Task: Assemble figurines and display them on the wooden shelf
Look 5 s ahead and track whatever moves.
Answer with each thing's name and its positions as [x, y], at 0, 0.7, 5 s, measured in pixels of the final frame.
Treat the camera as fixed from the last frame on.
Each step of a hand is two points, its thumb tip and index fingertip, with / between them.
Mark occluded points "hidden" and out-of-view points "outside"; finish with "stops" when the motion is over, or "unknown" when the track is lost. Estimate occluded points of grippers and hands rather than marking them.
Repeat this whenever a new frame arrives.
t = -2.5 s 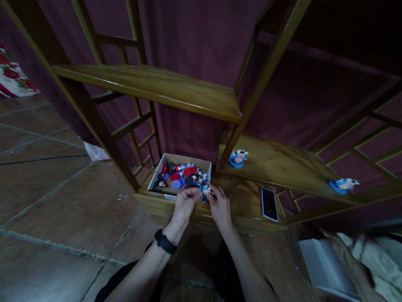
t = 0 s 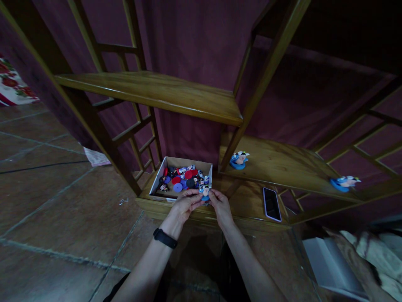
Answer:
small cow-patterned figurine with round blue base: [205, 194] [207, 191] [197, 184]
left hand: [202, 196]/[200, 192] [205, 195]/[205, 191] [195, 187]/[192, 185]

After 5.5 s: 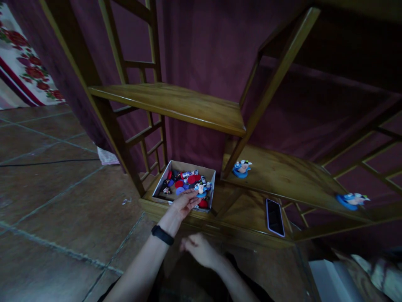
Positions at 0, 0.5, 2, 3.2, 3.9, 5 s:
small cow-patterned figurine with round blue base: [201, 190] [208, 198] [204, 202] [204, 202] [205, 201] [198, 200]
left hand: [198, 193]/[195, 191] [206, 200]/[204, 196] [203, 204]/[203, 201] [199, 205]/[204, 201] [204, 203]/[199, 197] [198, 198]/[200, 194]

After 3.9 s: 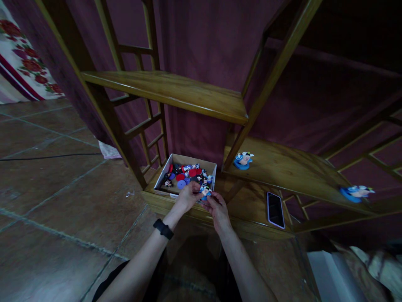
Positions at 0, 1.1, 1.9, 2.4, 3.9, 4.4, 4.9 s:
small cow-patterned figurine with round blue base: [205, 193] [199, 192] [205, 193] [204, 193] [205, 194] [206, 203] [204, 198]
left hand: [205, 195]/[200, 189] [199, 191]/[200, 187] [202, 194]/[199, 190] [203, 193]/[201, 190] [204, 194]/[204, 193] [204, 204]/[205, 202] [202, 201]/[200, 198]
right hand: [209, 197]/[211, 195] [204, 198]/[201, 194] [210, 194]/[210, 193] [210, 194]/[210, 194] [209, 196]/[210, 196] [211, 207]/[211, 205] [209, 202]/[209, 201]

